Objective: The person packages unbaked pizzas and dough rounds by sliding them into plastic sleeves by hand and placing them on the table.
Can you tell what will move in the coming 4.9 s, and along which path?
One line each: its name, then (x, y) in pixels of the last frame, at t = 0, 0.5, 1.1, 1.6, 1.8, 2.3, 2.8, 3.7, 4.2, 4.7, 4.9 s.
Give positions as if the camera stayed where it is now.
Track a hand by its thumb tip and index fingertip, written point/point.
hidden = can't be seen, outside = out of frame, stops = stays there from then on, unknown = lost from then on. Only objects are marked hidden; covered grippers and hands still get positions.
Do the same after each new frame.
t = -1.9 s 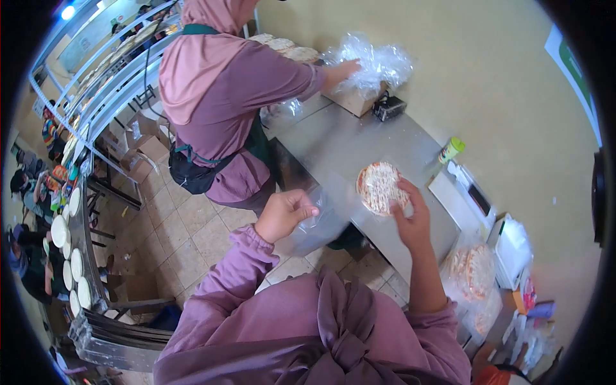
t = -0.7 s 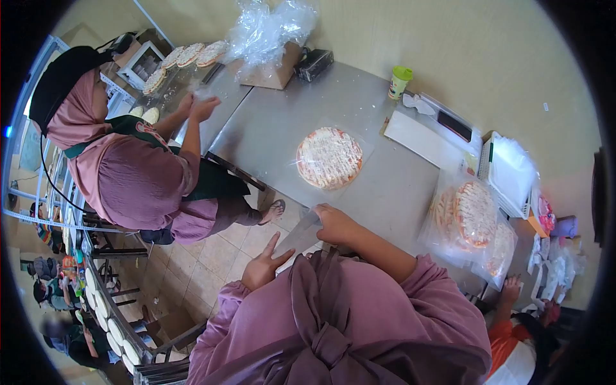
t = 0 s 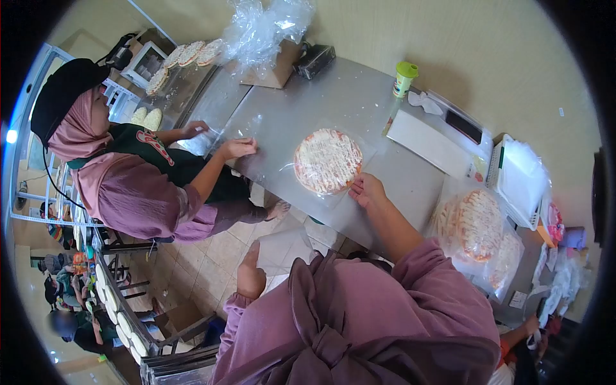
topped unbaked pizza: (327, 162) (323, 155) (351, 164) (399, 233) (395, 254) (360, 236) (369, 235) (370, 225) (353, 219) (419, 225) (500, 251)
clear plastic sleeve: (285, 250) (269, 253) (252, 229) (315, 165) (344, 170) (366, 201) (365, 206) (367, 214) (357, 214) (419, 226) (498, 253)
left hand: (257, 269)/(259, 243) (242, 272)/(244, 245) (221, 244)/(219, 211) (288, 173)/(298, 140) (324, 169)/(342, 145) (326, 197)/(356, 187) (328, 211)/(328, 204) (346, 256)/(341, 252) (350, 265)/(345, 261) (395, 290)/(395, 285) (418, 289)/(419, 286)
right hand: (356, 174)/(355, 174) (335, 155)/(335, 148) (382, 173)/(373, 157) (441, 227)/(427, 203) (437, 246)/(423, 225) (396, 223)/(377, 209) (400, 223)/(381, 207) (411, 222)/(398, 205) (375, 230)/(368, 214) (430, 240)/(425, 222) (502, 275)/(504, 258)

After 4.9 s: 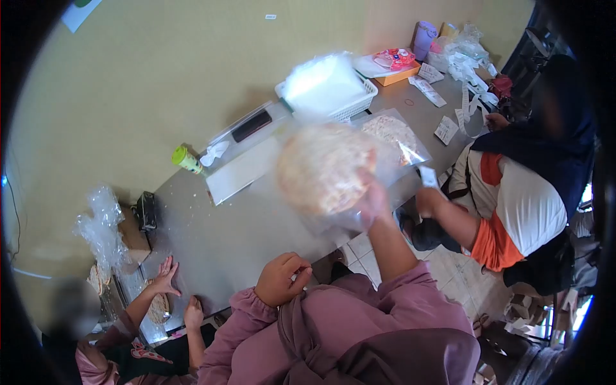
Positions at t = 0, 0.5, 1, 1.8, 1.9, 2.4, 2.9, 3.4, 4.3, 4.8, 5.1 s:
topped unbaked pizza: (325, 168) (389, 139) (416, 103) stops
clear plastic sleeve: (325, 171) (389, 141) (416, 103) stops
topped unbaked pizza: (157, 303) (157, 303) (157, 303) (157, 303) (157, 303) (157, 303) (157, 303) (157, 303) (157, 303) (206, 269) (202, 269)
clear plastic sleeve: hidden hidden hidden hidden hidden (214, 348) (200, 354) (219, 345) (233, 332) (241, 345) (238, 350)
left hand: (309, 273)/(307, 270) (308, 245)/(307, 242) (294, 236)/(294, 235) unknown
right hand: (360, 171)/(352, 157) (406, 148)/(405, 141) (386, 97)/(389, 90) unknown

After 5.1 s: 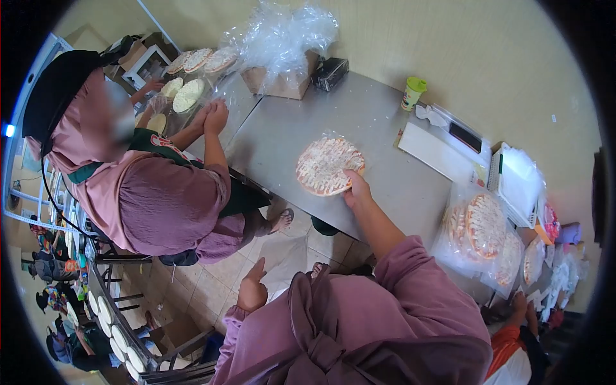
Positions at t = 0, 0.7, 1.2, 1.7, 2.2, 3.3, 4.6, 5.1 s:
topped unbaked pizza: (330, 167) (348, 165) hidden hidden hidden (387, 218) (396, 222) (528, 250)
clear plastic sleeve: (284, 256) (275, 266) (299, 235) (389, 180) (401, 189) (378, 209) (395, 224) (528, 252)
left hand: (258, 286)/(262, 260) (245, 288)/(248, 259) (260, 237)/(267, 198) (365, 165)/(385, 140) (362, 199)/(391, 186) (367, 251)/(363, 248) (408, 266)/(405, 262) (435, 250)/(433, 249)
right hand: (345, 168)/(343, 164) (372, 176)/(364, 160) unknown

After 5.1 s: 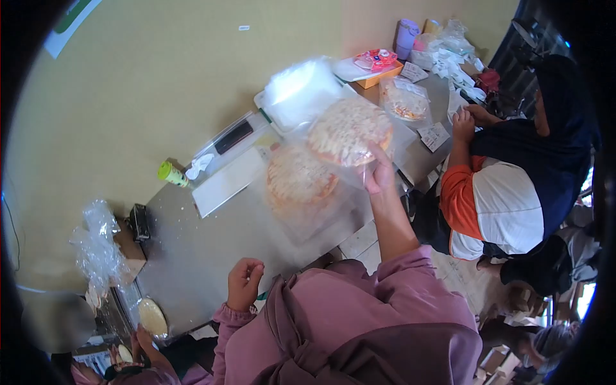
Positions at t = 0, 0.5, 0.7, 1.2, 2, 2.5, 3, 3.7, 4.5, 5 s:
topped unbaked pizza: (349, 132) (404, 105) stops
clear plastic sleeve: (349, 135) (374, 144) stops
clear plastic sleeve: hidden hidden hidden (302, 91) (208, 201) (216, 232) (203, 318) (233, 366) (239, 357) (254, 339)
left hand: (261, 268)/(261, 267) (252, 268)/(253, 266) (247, 266)/(248, 264) (245, 278)/(246, 276) (210, 240)/(208, 224) (187, 259)/(190, 255) (202, 330)/(200, 330) (232, 378)/(222, 374) (235, 366)/(233, 361) (244, 362)/(242, 349)
right hand: (371, 144)/(361, 131) (405, 159)/(409, 156) (363, 113)/(367, 106) (299, 115)/(300, 115) (246, 201)/(252, 188) (265, 222)/(275, 216) (215, 305)/(193, 285) (237, 351)/(234, 349) (240, 348)/(239, 347) (266, 317)/(261, 315)

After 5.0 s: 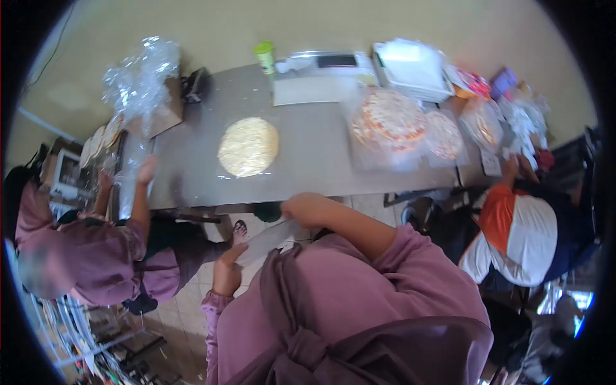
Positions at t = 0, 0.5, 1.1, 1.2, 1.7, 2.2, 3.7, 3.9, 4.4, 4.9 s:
pale dough round: (248, 146) (250, 145) (239, 143) (239, 143) (247, 139) (270, 104) (306, 209) (304, 196) (305, 188) (300, 177)
clear plastic sleeve: (268, 241) hidden hidden hidden (243, 223) (236, 231) (282, 165) (282, 166) (275, 168) (272, 175)
left hand: (236, 264)/(245, 247) (233, 250)/(233, 232) (203, 193)/(202, 186) (236, 241)/(229, 228) (252, 269)/(235, 252) (229, 276)/(214, 252) (245, 180)/(256, 150) (246, 193)/(261, 165) (251, 198)/(247, 196) (278, 216)/(275, 217)
right hand: (299, 220)/(292, 217) (272, 149)/(274, 149) (250, 134)/(250, 139) (250, 132)/(245, 136) (261, 125)/(254, 127) (287, 84)/(272, 87) (320, 180)/(299, 184) (320, 172)/(297, 173) (327, 169)/(301, 165) (320, 163)/(299, 155)

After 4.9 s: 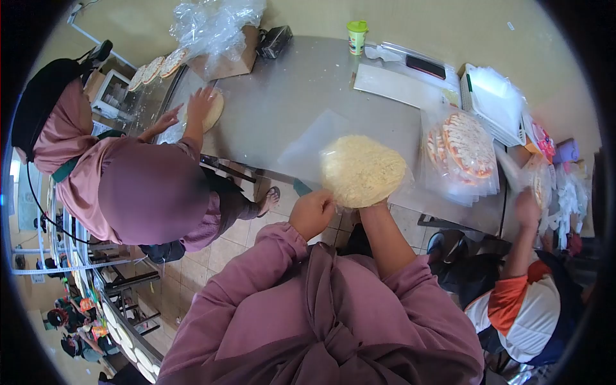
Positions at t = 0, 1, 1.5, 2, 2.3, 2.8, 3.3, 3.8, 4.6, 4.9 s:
pale dough round: (363, 170) (329, 176) (377, 140) (385, 137) stops
clear plastic sleeve: (337, 159) (321, 170) (372, 138) (385, 137) stops
clear plastic sleeve: hidden hidden hidden hidden (503, 98) (488, 96) (437, 41) (280, 216) (220, 258) (240, 261)
left hand: (333, 204)/(330, 204) (332, 227)/(328, 224) (347, 207)/(346, 192) (343, 197)/(343, 187) (351, 185)/(349, 178) (346, 184)/(341, 178) (339, 172)/(334, 157) (272, 245)/(282, 232) (229, 274)/(218, 276) (250, 274)/(242, 272)
right hand: (390, 165)/(372, 149) (353, 186)/(347, 173) (388, 162)/(383, 154) (463, 152)/(460, 150) (491, 98)/(491, 93) (487, 102)/(489, 104) (447, 63)/(444, 60) (334, 192)/(331, 197) (228, 270)/(209, 255) (239, 259)/(242, 251)

